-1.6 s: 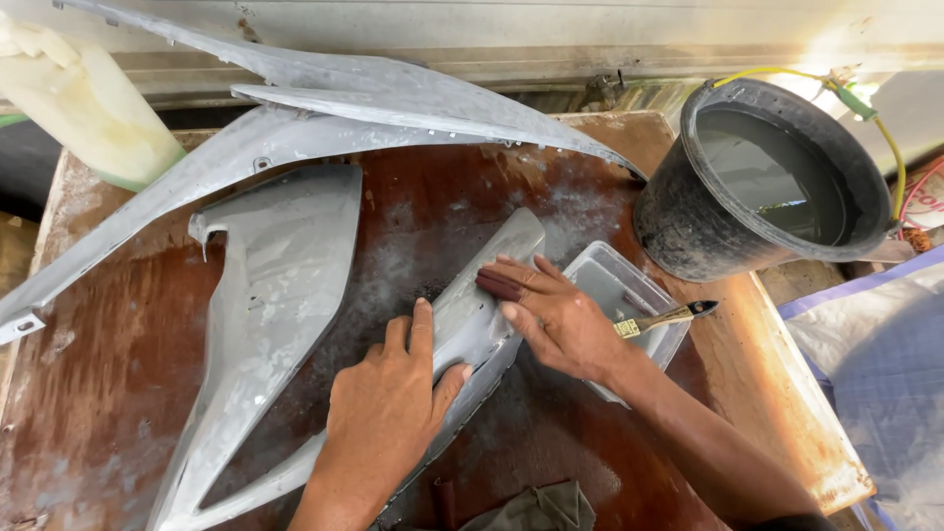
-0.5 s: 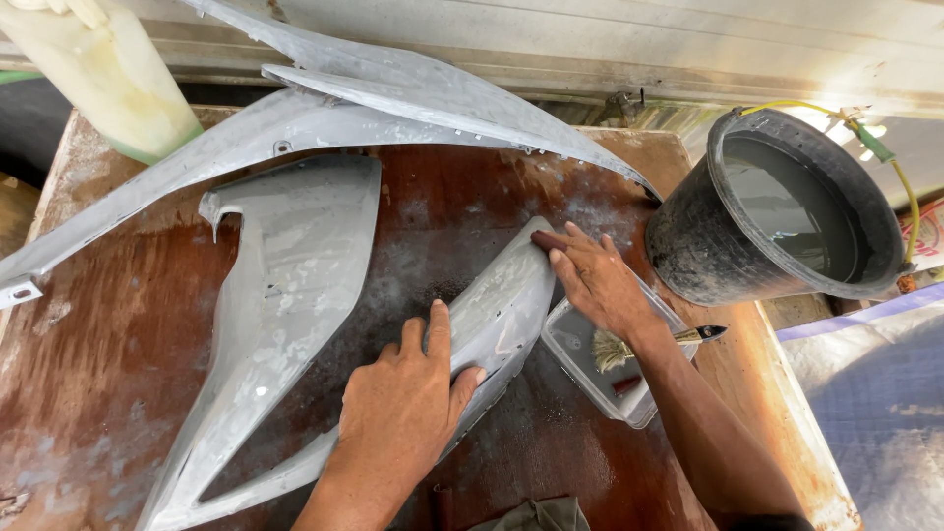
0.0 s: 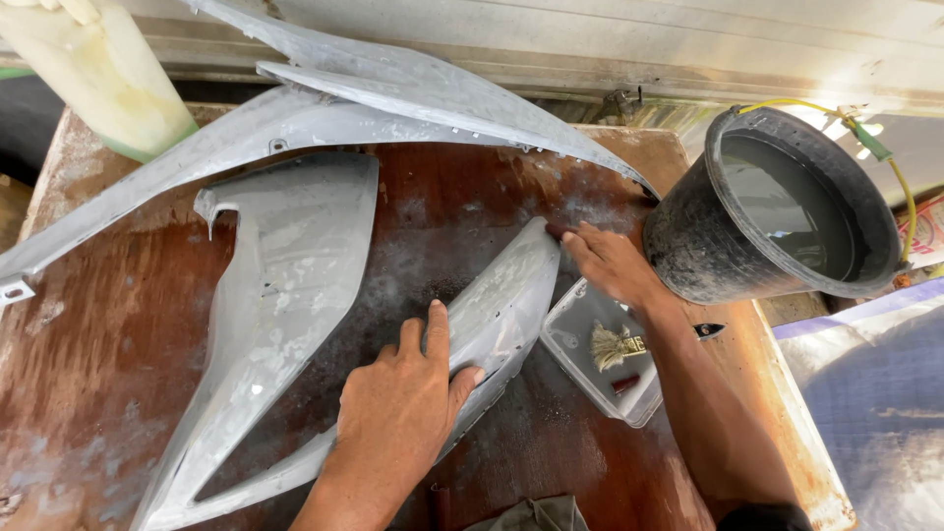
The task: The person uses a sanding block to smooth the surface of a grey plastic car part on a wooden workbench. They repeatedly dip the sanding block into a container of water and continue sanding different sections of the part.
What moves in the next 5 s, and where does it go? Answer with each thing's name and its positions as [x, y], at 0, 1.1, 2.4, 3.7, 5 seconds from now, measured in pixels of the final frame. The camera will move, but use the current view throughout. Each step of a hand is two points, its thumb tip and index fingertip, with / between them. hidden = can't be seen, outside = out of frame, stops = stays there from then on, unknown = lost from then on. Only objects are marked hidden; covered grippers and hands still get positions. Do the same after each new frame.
dark red folded sanding pad: [558, 230] [570, 245] [553, 221] [544, 209] [542, 225]
right hand: [571, 232]/[570, 258] [584, 242]/[576, 255] [558, 222]/[570, 251] [543, 209]/[548, 228] [548, 236]/[534, 226]

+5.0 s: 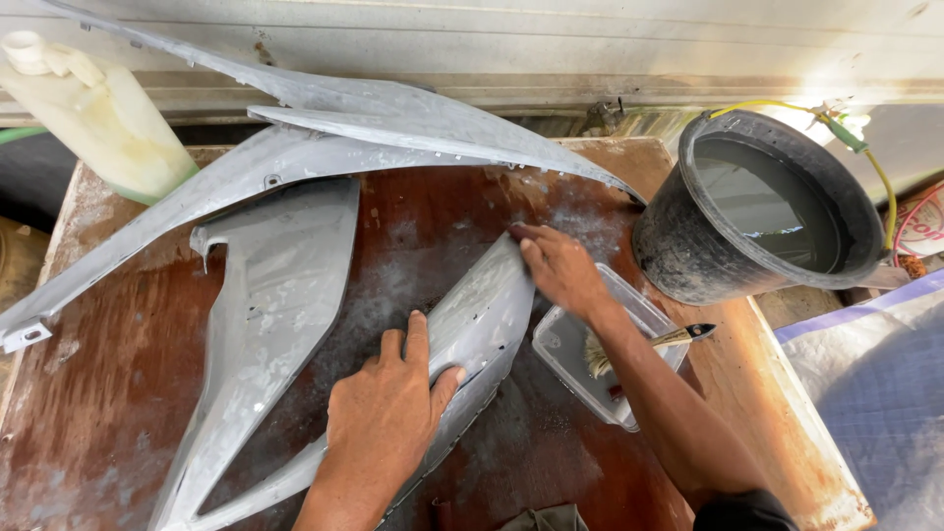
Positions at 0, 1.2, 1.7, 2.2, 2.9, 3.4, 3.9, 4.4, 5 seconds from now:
dark red folded sanding pad: [521, 232] [470, 335] [468, 350] [488, 321] [420, 371] [384, 384] [349, 402] [332, 445] [342, 471]
grey V-shaped plastic panel: [448, 330] [442, 316] [445, 334] [416, 377] [403, 383] [391, 383] [382, 395] [373, 385] [390, 386]
left hand: [456, 364]/[408, 315] [449, 360]/[414, 308] [446, 360]/[427, 310] [246, 426]/[187, 385] [171, 459]/[205, 404] [148, 458]/[194, 396] [149, 460]/[194, 395] [147, 466]/[190, 394] [171, 457]/[202, 390]
right hand: [526, 242]/[515, 233] [473, 368]/[459, 333] [465, 382]/[448, 342] [492, 338]/[473, 313] [428, 395]/[422, 405] [389, 412]/[383, 401] [359, 427]/[339, 411] [336, 461]/[331, 456] [350, 483]/[323, 462]

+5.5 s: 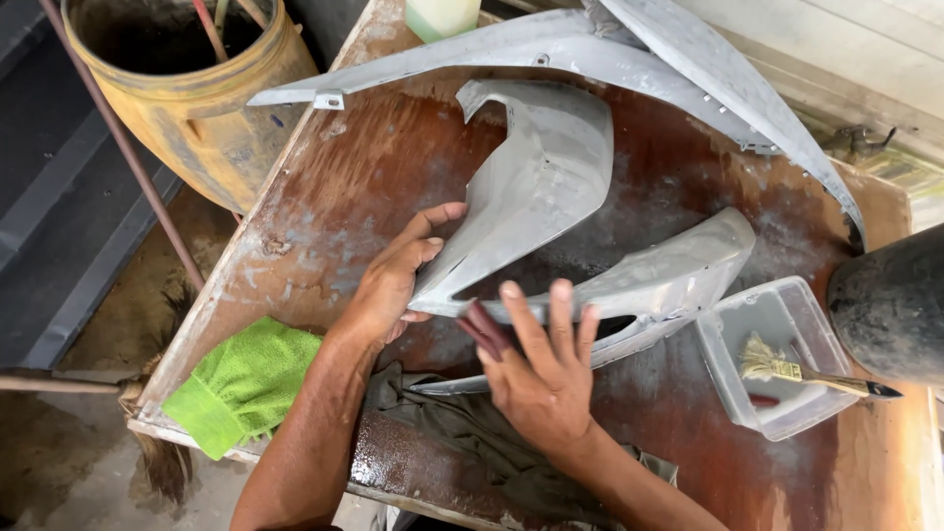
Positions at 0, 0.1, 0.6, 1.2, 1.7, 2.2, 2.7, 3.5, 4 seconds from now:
dark red folded sanding pad: [484, 329] [481, 330] [597, 332] [627, 332] [604, 333] [611, 328] [645, 323] [581, 332] [630, 330]
left hand: [431, 250]/[461, 208] [435, 249]/[465, 207] [445, 244]/[465, 202] [457, 240]/[480, 202] [455, 243]/[478, 203] [452, 245]/[476, 203] [451, 243]/[473, 202] [454, 250]/[476, 211] [434, 247]/[457, 212]
right hand: [484, 342]/[488, 314] [477, 339]/[483, 308] [586, 340]/[588, 310] [613, 343]/[610, 314] [587, 343]/[592, 313] [595, 336]/[592, 317] [630, 339]/[626, 316] [568, 344]/[566, 320] [619, 342]/[622, 310]

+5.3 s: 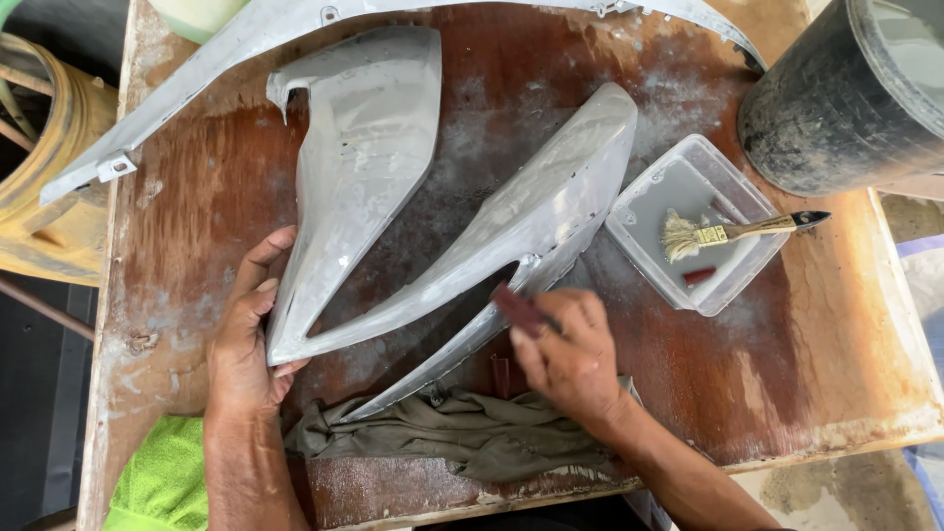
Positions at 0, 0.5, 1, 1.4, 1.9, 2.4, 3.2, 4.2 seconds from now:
dark red folded sanding pad: [519, 310] [518, 307] [526, 301] [537, 286] [536, 285] [533, 283] [542, 287] [464, 319]
right hand: [514, 329]/[521, 327] [519, 328]/[513, 314] [524, 320]/[521, 309] [537, 308]/[535, 295] [530, 310]/[526, 296] [528, 302]/[524, 290] [537, 309]/[533, 296] [481, 325]/[471, 315]

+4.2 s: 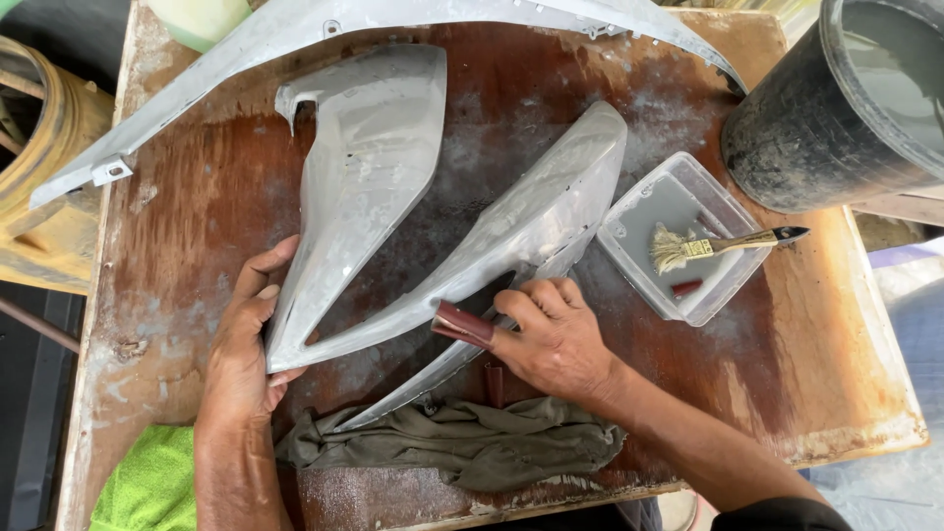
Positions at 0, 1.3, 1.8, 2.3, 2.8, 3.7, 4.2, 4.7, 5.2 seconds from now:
dark red folded sanding pad: [463, 324] [503, 304] [389, 358] [351, 372] [464, 339] [487, 309] [516, 284] [523, 307] [549, 279]
right hand: [480, 330]/[470, 320] [521, 302]/[513, 295] [412, 354]/[386, 341] [382, 365]/[395, 358] [474, 334]/[482, 332] [512, 302]/[483, 297] [530, 279]/[498, 261] [529, 328]/[521, 302] [545, 301]/[543, 287]

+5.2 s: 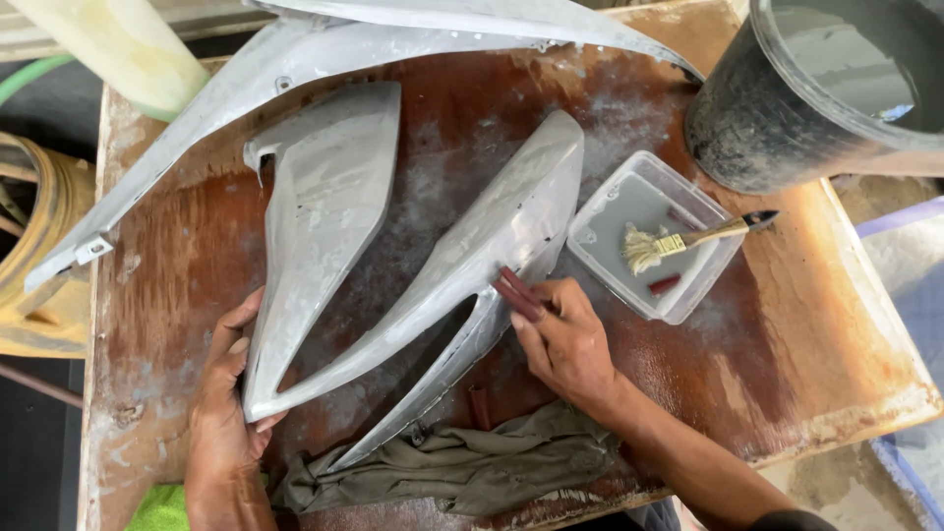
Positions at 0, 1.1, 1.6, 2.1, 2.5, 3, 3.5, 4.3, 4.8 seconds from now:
dark red folded sanding pad: [518, 294] [498, 273] [505, 255] [485, 280] [516, 263] [486, 291] [470, 305] stops
grey V-shaped plastic panel: [447, 277] [447, 261] [445, 256] [458, 257] [460, 261] [448, 265] [448, 276] stops
left hand: [239, 347]/[260, 293] [273, 343]/[251, 304] [368, 340]/[344, 295] [459, 295]/[417, 251] [468, 300]/[413, 258] [465, 313]/[416, 250] [465, 326]/[422, 251] [461, 327]/[417, 255] [457, 327]/[418, 254]
right hand: [517, 316]/[513, 302] [499, 295]/[501, 287] [506, 283]/[497, 256] [490, 306]/[478, 274] [509, 289]/[496, 256] [491, 320]/[473, 286] [496, 321]/[455, 305] [484, 324]/[457, 315] [488, 324]/[456, 298]

